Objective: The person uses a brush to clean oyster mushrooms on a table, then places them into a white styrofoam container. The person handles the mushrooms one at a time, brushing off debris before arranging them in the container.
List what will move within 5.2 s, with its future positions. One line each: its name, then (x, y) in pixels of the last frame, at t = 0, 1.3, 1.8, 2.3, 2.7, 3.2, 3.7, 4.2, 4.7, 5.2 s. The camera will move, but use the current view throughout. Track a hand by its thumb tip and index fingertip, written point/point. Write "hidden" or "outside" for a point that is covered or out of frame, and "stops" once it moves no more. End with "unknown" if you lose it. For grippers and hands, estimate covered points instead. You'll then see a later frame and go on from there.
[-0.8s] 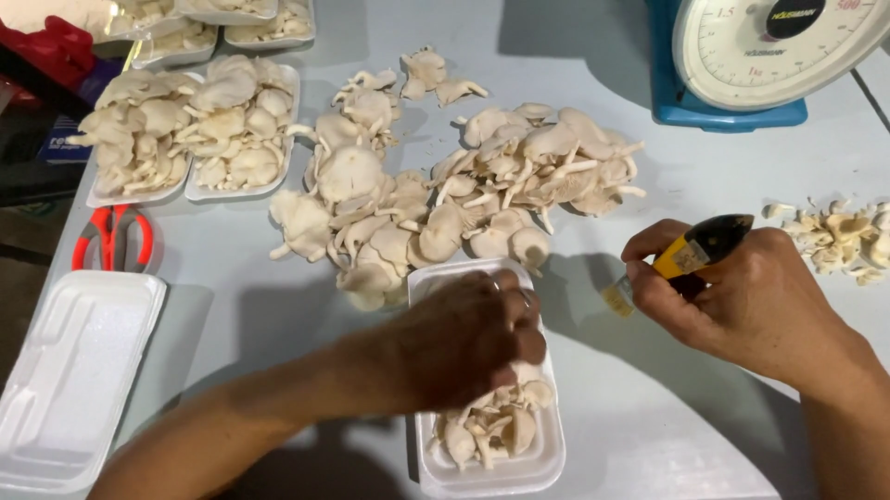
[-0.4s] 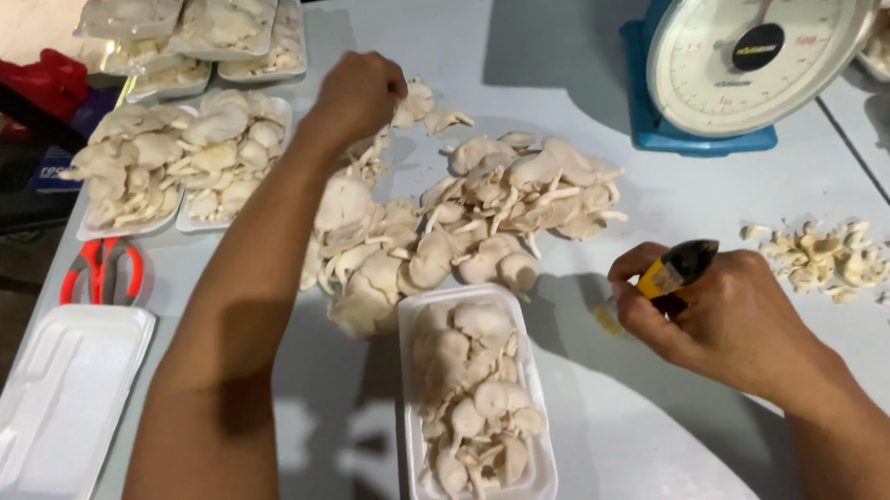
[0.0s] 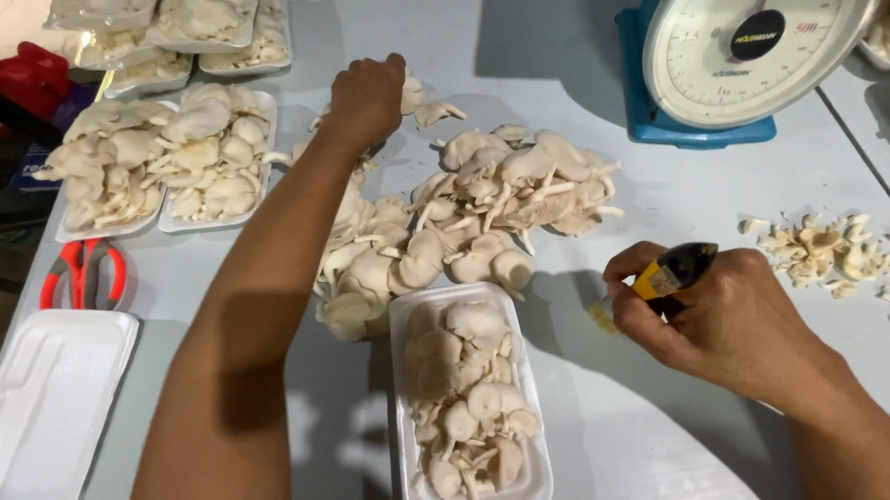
pale oyster mushroom: (410, 93) (407, 92) (410, 109) (470, 136) (469, 148) hidden hidden hidden hidden hidden
left hand: (377, 103)/(391, 79) (364, 101)/(404, 69) (389, 101)/(405, 94) (437, 145)/(474, 111) (433, 118)/(486, 112) (475, 170)/(477, 179) (487, 210)/(494, 219) (454, 364)/(490, 346) (388, 74)/(421, 37) (416, 83)/(423, 61)
right hand: (621, 296)/(662, 317) (619, 305)/(674, 328) (619, 301)/(668, 323) (621, 299)/(666, 322) (622, 301)/(675, 331) (624, 302)/(666, 325) (621, 298)/(672, 322) (621, 301)/(666, 317) (624, 305)/(667, 328) (615, 302)/(669, 326)

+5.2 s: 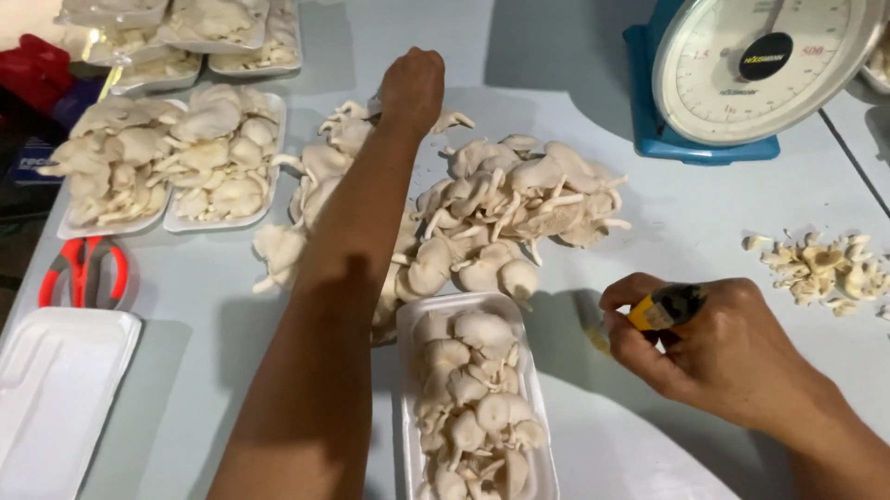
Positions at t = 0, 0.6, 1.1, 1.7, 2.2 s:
yellow and black handled brush: (649, 312) (610, 363) (606, 349) (619, 334) (620, 329)
tiny mushroom scrap: hidden (729, 221) (688, 246) stops
left hand: (419, 96)/(427, 74) (719, 197)/(734, 215) (590, 102)/(579, 129) (385, 154)/(404, 159) (389, 188)/(411, 204)
right hand: (616, 327)/(669, 353) (579, 364)/(568, 344) (576, 356)/(575, 342) (582, 347)/(626, 367) (586, 344)/(629, 363)

